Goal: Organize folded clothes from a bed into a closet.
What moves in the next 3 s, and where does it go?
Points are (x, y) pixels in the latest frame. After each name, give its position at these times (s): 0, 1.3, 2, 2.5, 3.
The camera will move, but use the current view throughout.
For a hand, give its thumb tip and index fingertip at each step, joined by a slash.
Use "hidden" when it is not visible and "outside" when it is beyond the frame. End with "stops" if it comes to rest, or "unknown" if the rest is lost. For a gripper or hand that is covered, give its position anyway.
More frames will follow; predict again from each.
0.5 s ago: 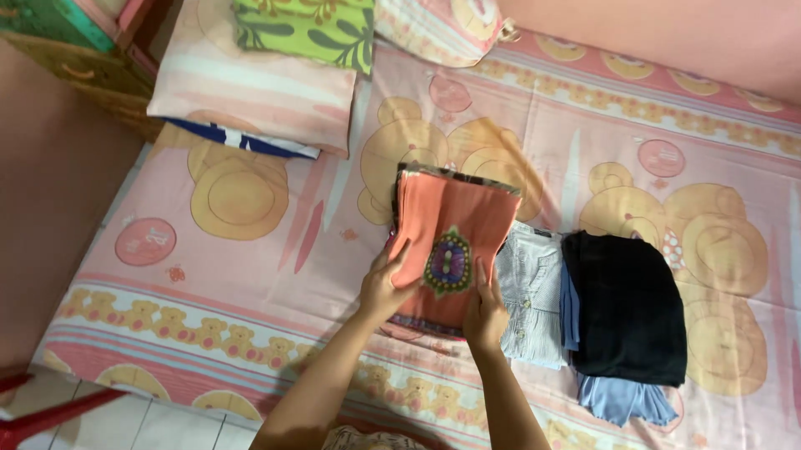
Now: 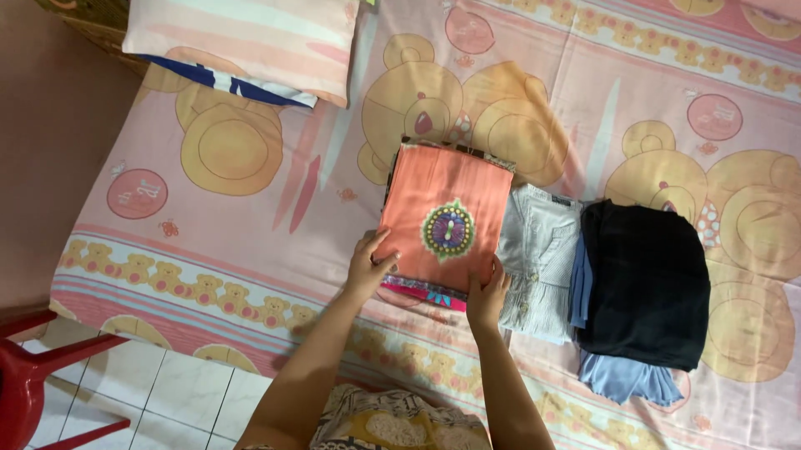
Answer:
left hand: (398, 255)/(391, 229) (393, 339)/(370, 303) outside outside outside
right hand: (471, 269)/(496, 254) (449, 338)/(476, 315) outside outside outside

